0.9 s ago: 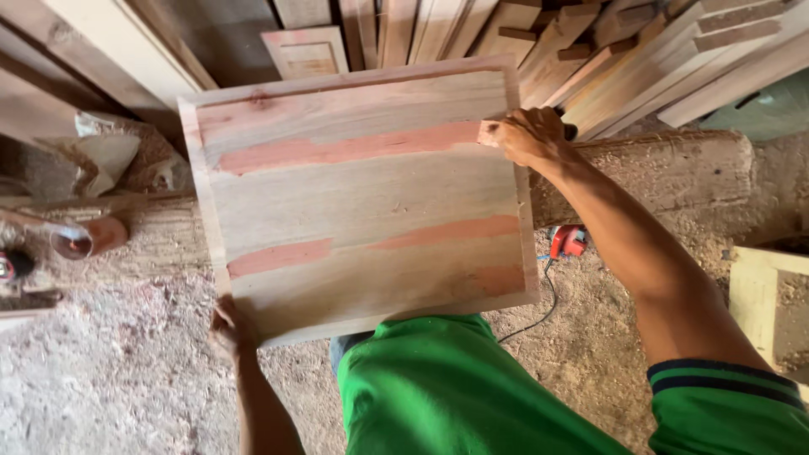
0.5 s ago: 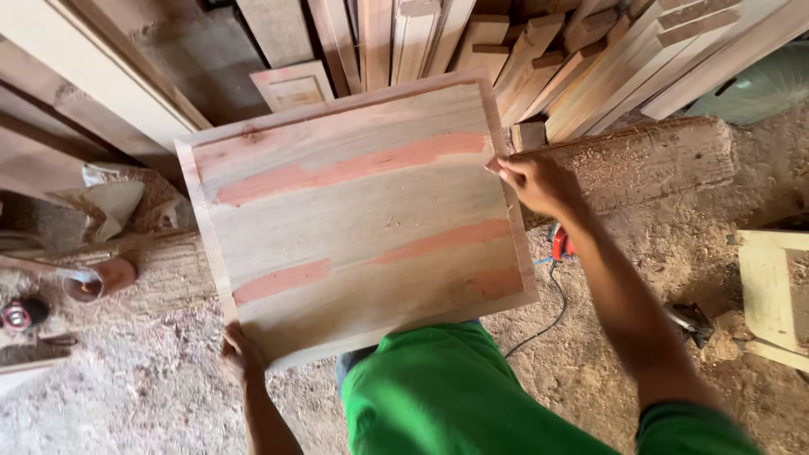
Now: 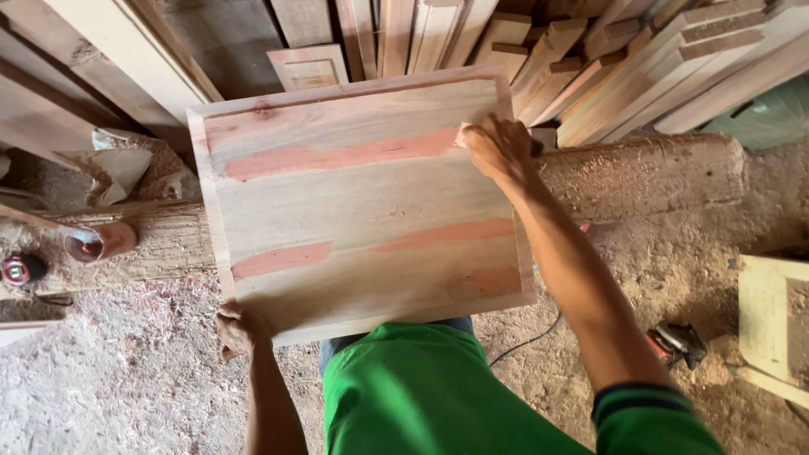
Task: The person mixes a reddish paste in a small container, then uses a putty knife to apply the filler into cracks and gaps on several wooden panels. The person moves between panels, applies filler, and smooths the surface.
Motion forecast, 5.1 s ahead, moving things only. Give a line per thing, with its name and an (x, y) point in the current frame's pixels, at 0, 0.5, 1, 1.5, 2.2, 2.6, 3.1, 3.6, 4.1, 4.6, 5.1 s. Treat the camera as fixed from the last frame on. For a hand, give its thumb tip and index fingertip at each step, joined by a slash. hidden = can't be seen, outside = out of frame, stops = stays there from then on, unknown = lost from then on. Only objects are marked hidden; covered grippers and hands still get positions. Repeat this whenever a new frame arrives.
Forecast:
wooden panel with pink filler stripes: (367, 205) (366, 206) (373, 201) (373, 201) (373, 201) (373, 201) (373, 201) (373, 201) (361, 193) (382, 182) (382, 184)
putty knife: (487, 139) (528, 166) (422, 303) (414, 318) (394, 361) (377, 360) (259, 271) (236, 256) (402, 243) (542, 183) (538, 147)
left hand: (226, 298)/(237, 301) (225, 299)/(235, 304) (212, 322)/(225, 329) (200, 298)/(208, 298) (238, 398)/(244, 397) (213, 381)/(220, 379) (143, 327)/(155, 328) (176, 317)/(184, 322) (234, 325)/(245, 328) (238, 316)/(231, 327) (241, 319)/(235, 325)
right hand: (473, 132)/(475, 141) (510, 161)/(514, 162) (412, 307)/(427, 277) (406, 324)/(406, 314) (383, 371)/(383, 366) (366, 368)/(366, 365) (246, 284)/(253, 277) (231, 269)/(238, 259) (398, 254)/(401, 249) (543, 182)/(535, 193) (537, 154)/(529, 131)

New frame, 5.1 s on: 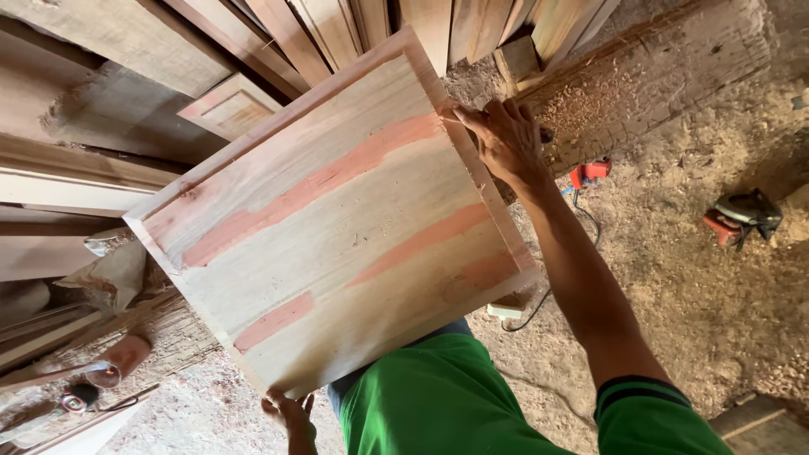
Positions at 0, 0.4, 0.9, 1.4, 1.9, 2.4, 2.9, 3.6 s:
wooden panel with pink filler stripes: (335, 217) (334, 221) (341, 221) (339, 218) (339, 219) (343, 217) (337, 229) (351, 271)
putty knife: (478, 120) (491, 106) (477, 119) (492, 133) (521, 229) (535, 225) (520, 319) (442, 359)
left hand: (264, 387)/(266, 388) (263, 385)/(262, 389) (275, 383)/(268, 386) (264, 383)/(268, 389) (265, 383)/(269, 387) (266, 383)/(271, 388) (223, 357)/(236, 357) (237, 396)/(255, 381)
right hand: (480, 127)/(459, 107) (487, 106)/(468, 83) (466, 113)/(460, 95) (478, 134)/(474, 133) (508, 226)/(506, 205) (511, 220)/(520, 217) (511, 296)/(508, 306) (423, 338)/(434, 333)

